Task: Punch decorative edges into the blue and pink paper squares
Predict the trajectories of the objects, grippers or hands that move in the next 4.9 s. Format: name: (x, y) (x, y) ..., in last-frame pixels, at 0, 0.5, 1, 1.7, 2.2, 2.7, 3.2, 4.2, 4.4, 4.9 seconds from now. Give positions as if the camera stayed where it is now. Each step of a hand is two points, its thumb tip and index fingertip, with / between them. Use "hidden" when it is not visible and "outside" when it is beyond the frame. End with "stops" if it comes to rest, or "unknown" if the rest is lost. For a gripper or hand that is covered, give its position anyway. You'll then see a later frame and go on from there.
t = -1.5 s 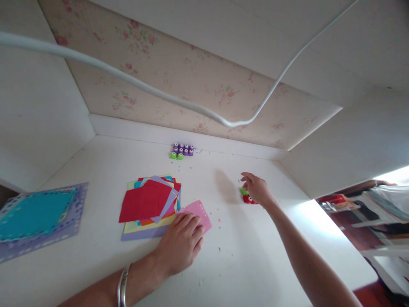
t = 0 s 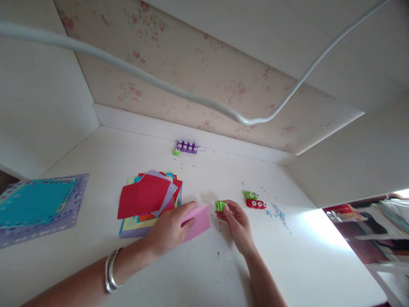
green craft punch: (219, 206) (220, 205) (217, 207) (212, 215) (206, 218) (200, 219) (199, 218) (198, 216) (198, 217) (208, 219)
left hand: (193, 219)/(199, 205) (195, 212)/(193, 198) (194, 213)/(192, 199) (196, 217)/(196, 203) (197, 224)/(203, 210) (200, 244)/(203, 228) stops
right hand: (225, 208)/(223, 204) (218, 210)/(217, 204) (216, 212)/(215, 206) (213, 219)/(210, 214) (214, 214)/(210, 214) (211, 216)/(208, 217) (210, 217)/(208, 216) (208, 217)/(208, 216) (207, 217)/(207, 216) (218, 217)/(214, 216)

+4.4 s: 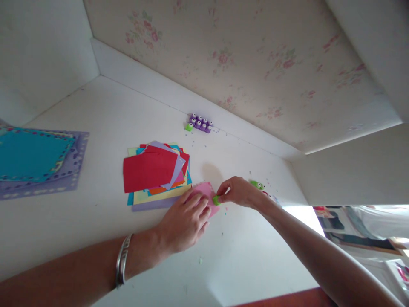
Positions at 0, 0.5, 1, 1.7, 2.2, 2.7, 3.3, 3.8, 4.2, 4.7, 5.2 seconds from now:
green craft punch: (216, 200) (224, 202) (232, 201) (267, 186) stops
green craft punch: (189, 127) (189, 127) (189, 127) (189, 127) (189, 127) (189, 127) (189, 127) (188, 125) (215, 153) (228, 194) (225, 194)
left hand: (210, 222)/(214, 209) (210, 222)/(215, 210) (210, 222)/(215, 211) (213, 222)/(217, 211) (213, 222)/(216, 211) (212, 222)/(216, 211) (212, 224)/(215, 212) (207, 206)/(207, 188) (201, 201)/(211, 186) (211, 198)/(213, 182) (211, 198)/(210, 182)
right hand: (218, 200)/(218, 199) (229, 202)/(225, 200) (235, 202)/(229, 203) (273, 187)/(266, 185) (270, 186)/(259, 182) (282, 188)/(271, 182) (230, 163)/(222, 160) (191, 127)/(188, 124) (219, 154)/(218, 151) (236, 201)/(233, 193) (232, 201)/(229, 193)

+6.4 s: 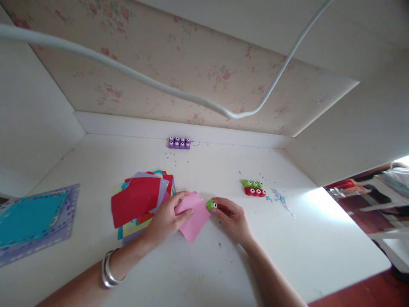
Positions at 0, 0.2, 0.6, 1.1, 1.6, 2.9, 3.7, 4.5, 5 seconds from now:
green craft punch: (212, 206) (210, 207) (207, 212) (205, 215) (206, 217) (207, 218) (208, 217) (223, 217) (260, 190)
left hand: (192, 209)/(191, 194) (191, 209)/(191, 194) (192, 215)/(198, 201) (203, 245)/(206, 229) (201, 245)/(205, 231) (202, 245)/(204, 232) (202, 244)/(207, 230) stops
right hand: (213, 210)/(212, 203) (212, 211)/(210, 205) (211, 216)/(206, 211) (211, 213)/(207, 215) (213, 215)/(209, 214) (212, 217)/(211, 216) (210, 217)/(211, 216) (225, 210)/(223, 205) (265, 192)/(261, 187)

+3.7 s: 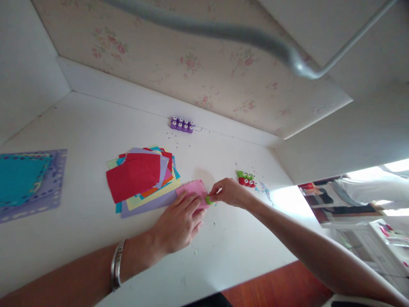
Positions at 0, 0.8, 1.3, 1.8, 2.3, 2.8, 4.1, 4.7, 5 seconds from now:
pink paper square: (194, 195) (196, 196) (198, 196) (199, 196) (197, 197) (199, 198) (194, 183) stops
green craft punch: (209, 200) (222, 200) (256, 181) stops
purple craft punch: (190, 130) (190, 130) (190, 130) (190, 130) (190, 130) (192, 134) (210, 183) stops
left hand: (202, 222)/(207, 211) (203, 223)/(206, 212) (204, 222)/(208, 212) (202, 222)/(208, 211) (203, 222)/(208, 212) (194, 208)/(199, 202) (196, 182)/(189, 182) stops
right hand: (211, 199)/(210, 199) (226, 195)/(222, 191) (261, 183)/(257, 179) (260, 179)/(254, 176) (228, 151)/(222, 148) (195, 136)/(189, 130) (213, 188)/(213, 180) stops

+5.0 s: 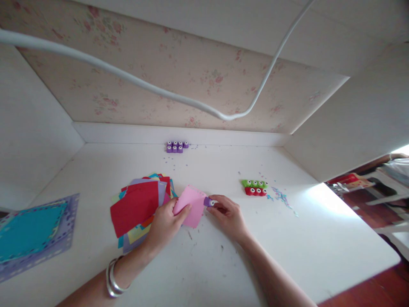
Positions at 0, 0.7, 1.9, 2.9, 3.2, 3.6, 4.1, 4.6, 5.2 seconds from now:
pink paper square: (190, 206) (193, 215) (200, 231) (200, 232) (202, 233) (202, 232) (200, 224) stops
purple craft punch: (209, 202) (205, 209) (206, 212) (207, 211) (210, 212) (222, 209) (249, 190) (246, 173) (244, 177)
left hand: (189, 205)/(186, 207) (200, 232)/(201, 225) (205, 257)/(205, 240) (206, 257)/(209, 239) (205, 258)/(209, 238) (205, 256)/(209, 239) (201, 243)/(206, 238) stops
right hand: (210, 208)/(208, 200) (212, 207)/(205, 202) (210, 211)/(209, 211) (209, 211)/(211, 210) (214, 212)/(213, 210) (224, 204)/(224, 201) (254, 192)/(249, 187) (251, 172)/(247, 171) (246, 168)/(241, 169)

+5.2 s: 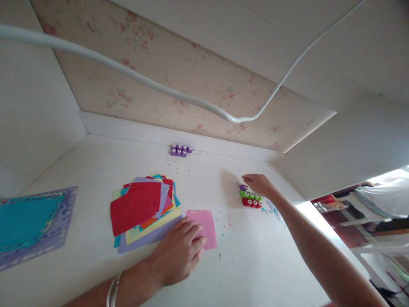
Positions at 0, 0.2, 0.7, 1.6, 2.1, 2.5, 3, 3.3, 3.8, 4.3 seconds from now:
purple craft punch: (184, 153) (184, 153) (186, 153) (218, 210) (214, 207) (216, 207) (216, 209) (214, 209) (214, 210) (212, 212)
left hand: (202, 251)/(207, 244) (202, 251)/(207, 243) (202, 251)/(205, 243) (204, 249)/(205, 243) (197, 224)/(194, 207) (192, 221)/(195, 212) (194, 212)/(193, 211) (195, 213)/(194, 211) (196, 214)/(195, 213) (196, 217)/(197, 214)
right hand: (246, 179)/(240, 180) (234, 176)/(228, 174) (186, 155)/(183, 150) (221, 211)/(219, 207) (217, 209)/(217, 204) (219, 206)/(218, 204) (219, 210)/(218, 206) (216, 211)/(216, 207) (216, 212)/(216, 208) (213, 216)/(214, 211)

